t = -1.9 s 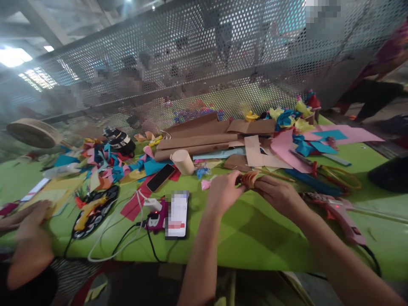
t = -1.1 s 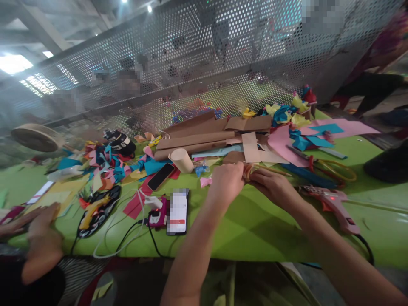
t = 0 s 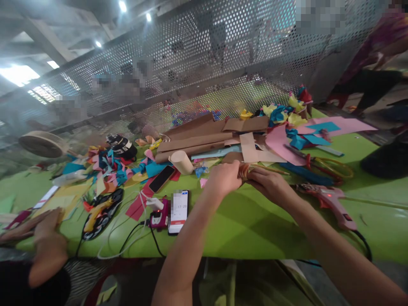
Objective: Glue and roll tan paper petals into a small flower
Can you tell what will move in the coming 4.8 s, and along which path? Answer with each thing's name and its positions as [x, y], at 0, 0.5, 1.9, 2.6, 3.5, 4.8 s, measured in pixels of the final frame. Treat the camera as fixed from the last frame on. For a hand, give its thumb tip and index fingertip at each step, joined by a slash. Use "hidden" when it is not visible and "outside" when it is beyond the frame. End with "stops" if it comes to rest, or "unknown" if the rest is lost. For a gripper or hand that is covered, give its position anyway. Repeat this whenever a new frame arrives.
left hand: [237, 178]/[236, 171] [240, 173]/[237, 172] [242, 180]/[239, 174] [238, 178]/[242, 175] [238, 180]/[241, 177] [250, 187]/[249, 180]

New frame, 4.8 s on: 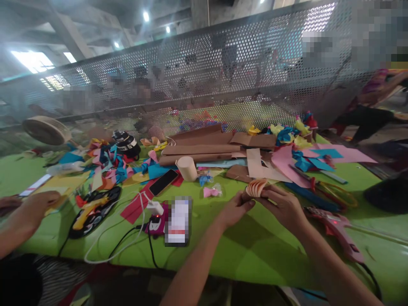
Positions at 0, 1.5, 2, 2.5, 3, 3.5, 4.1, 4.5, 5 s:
tan paper petal flower: [256, 189] [255, 192] [246, 192] [246, 193] [245, 195] [245, 194] [244, 196] [242, 192] [249, 196]
left hand: [258, 203]/[256, 196] [254, 199]/[254, 193] [249, 193]/[252, 192] [249, 194]/[252, 191] [250, 197]/[252, 194] [248, 197]/[251, 193] [250, 197]/[252, 195] [247, 193]/[248, 192] [257, 201]/[254, 196]
right hand: [258, 197]/[253, 197] [257, 201]/[249, 199] [256, 198]/[250, 197] [254, 201]/[247, 201] [255, 203]/[249, 204] [256, 201]/[250, 200] [253, 205]/[247, 203] [257, 200]/[250, 199] [256, 201]/[247, 202]

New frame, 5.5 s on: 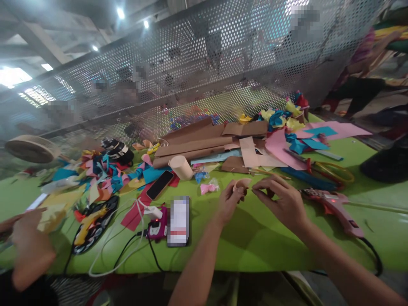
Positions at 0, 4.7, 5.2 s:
pink hot glue gun: [333, 205] [280, 207] [279, 208]
right hand: [256, 189]/[252, 192] [273, 217]/[276, 212] [271, 217]/[272, 215]

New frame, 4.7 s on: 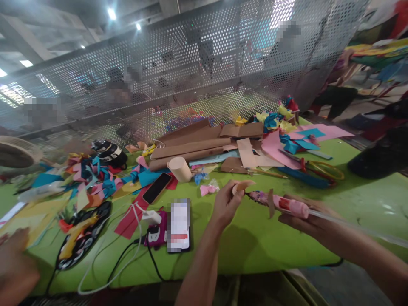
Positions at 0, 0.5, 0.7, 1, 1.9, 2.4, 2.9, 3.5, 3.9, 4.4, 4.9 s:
pink hot glue gun: [284, 205] [284, 206] [286, 204] [285, 205] [344, 187] [336, 193] [338, 202] stops
right hand: [277, 216]/[279, 210] [276, 215]/[275, 214] [275, 212]/[275, 211] [273, 214]/[274, 212] [329, 186]/[317, 199] [326, 195]/[351, 214] [329, 191]/[323, 190] [248, 196]/[242, 196] [252, 194]/[243, 195] [252, 193]/[243, 194] [249, 194]/[242, 197]

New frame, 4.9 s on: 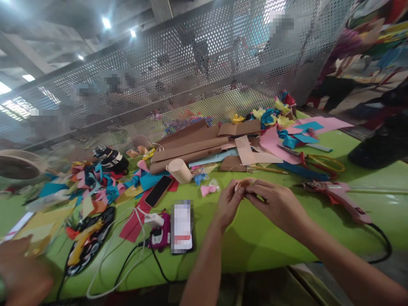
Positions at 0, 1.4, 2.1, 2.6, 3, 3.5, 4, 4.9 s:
tan paper petal flower: [244, 184] [244, 187] [244, 188] [242, 188] [244, 191] [244, 191] [244, 191] [247, 192]
left hand: [244, 186]/[250, 183] [248, 192]/[251, 182] [248, 191]/[251, 183] [248, 192]/[250, 187] [248, 195]/[250, 191] [247, 197]/[249, 193] [244, 197]/[250, 192] [243, 195]/[252, 190]
right hand: [248, 192]/[242, 195] [255, 197]/[247, 195] [253, 196]/[246, 195] [255, 198]/[246, 195] [257, 201]/[246, 196] [257, 201]/[250, 198] [258, 199]/[254, 201] [254, 201]/[255, 205]

